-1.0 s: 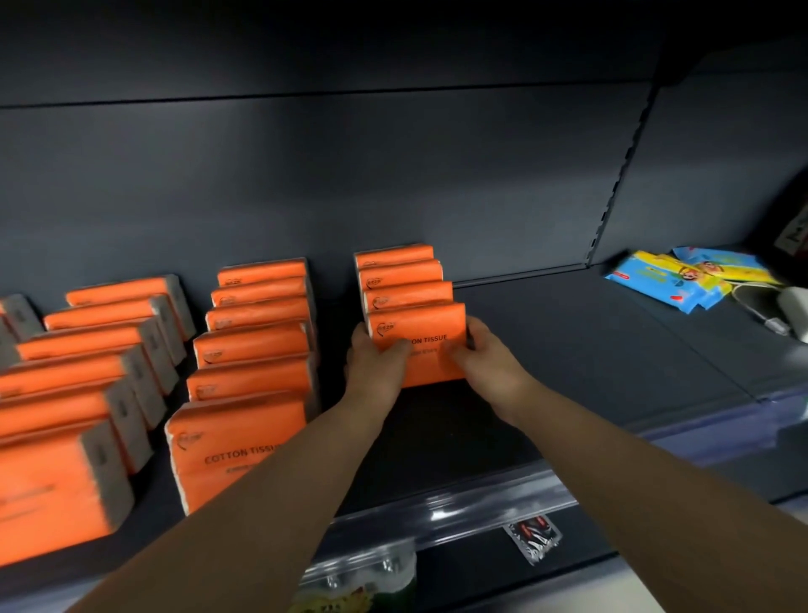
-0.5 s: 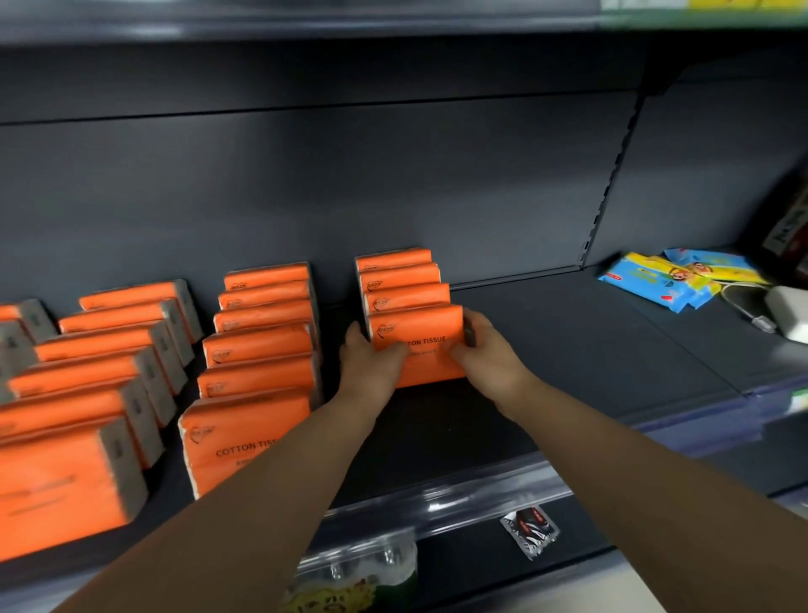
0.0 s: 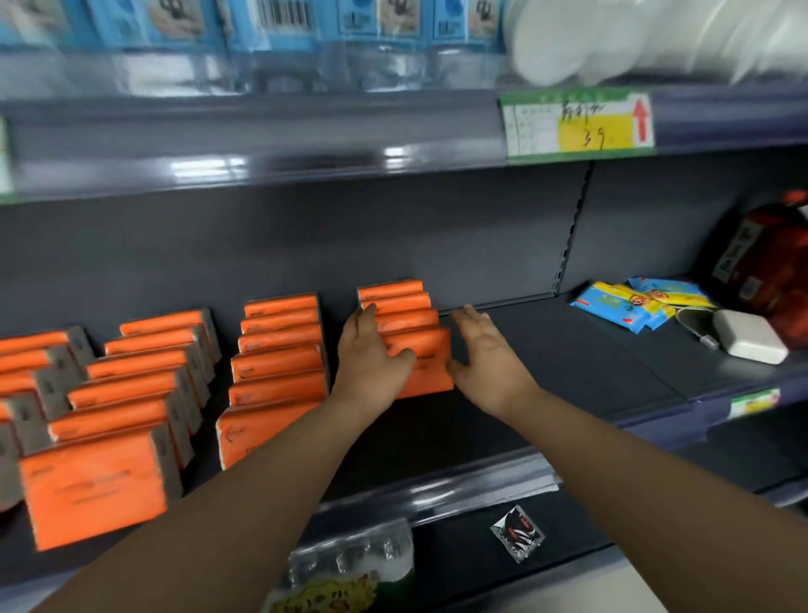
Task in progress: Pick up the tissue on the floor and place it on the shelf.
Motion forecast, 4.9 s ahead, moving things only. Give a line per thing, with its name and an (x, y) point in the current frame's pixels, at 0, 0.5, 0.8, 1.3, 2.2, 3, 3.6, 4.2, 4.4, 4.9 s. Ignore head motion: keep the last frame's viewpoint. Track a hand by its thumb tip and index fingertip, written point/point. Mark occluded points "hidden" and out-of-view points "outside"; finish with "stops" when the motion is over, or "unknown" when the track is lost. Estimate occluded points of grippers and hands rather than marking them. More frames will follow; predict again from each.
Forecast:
left hand: (406, 348)/(372, 302) (441, 416)/(420, 335) (474, 541)/(461, 441) outside/(480, 589) outside outside outside outside outside outside/(376, 589)
right hand: (446, 357)/(454, 304) (490, 418)/(503, 346) (540, 534)/(557, 449) outside outside outside outside outside outside outside/(498, 584)

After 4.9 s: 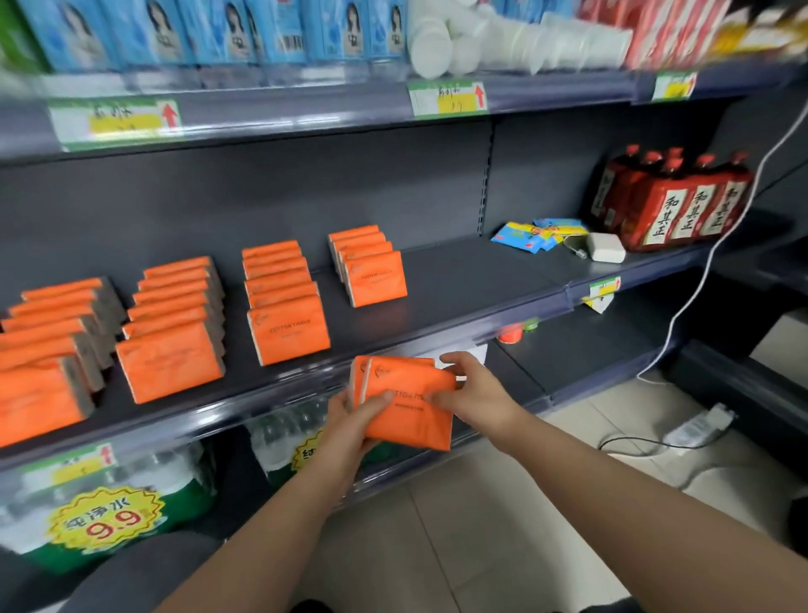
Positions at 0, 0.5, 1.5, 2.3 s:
orange cotton tissue pack: (389, 389) (384, 340) (376, 278) (375, 279)
orange cotton tissue pack: (410, 404) (403, 351) (385, 286) (386, 296)
left hand: (392, 393)/(367, 385) (392, 345)/(358, 328) (379, 287)/(367, 283) (380, 301)/(371, 291)
right hand: (428, 394)/(435, 360) (416, 341)/(417, 333) (395, 282)/(397, 275) (393, 291)/(401, 284)

